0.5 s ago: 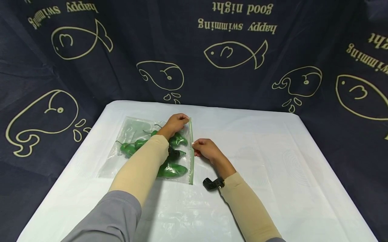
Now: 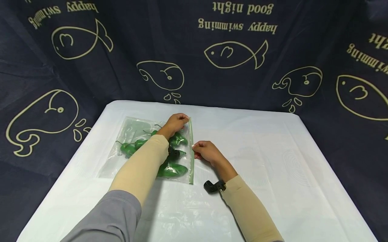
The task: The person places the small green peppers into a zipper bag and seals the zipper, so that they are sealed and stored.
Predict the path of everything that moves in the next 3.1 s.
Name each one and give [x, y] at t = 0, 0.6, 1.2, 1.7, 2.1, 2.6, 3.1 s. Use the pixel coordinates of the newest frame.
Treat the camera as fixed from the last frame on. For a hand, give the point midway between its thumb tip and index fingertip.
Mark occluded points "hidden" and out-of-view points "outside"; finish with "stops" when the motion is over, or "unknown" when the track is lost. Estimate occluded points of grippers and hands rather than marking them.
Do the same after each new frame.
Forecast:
right hand: [192, 150] [193, 154] [193, 160] [194, 164] [194, 168] [195, 172] [195, 176]

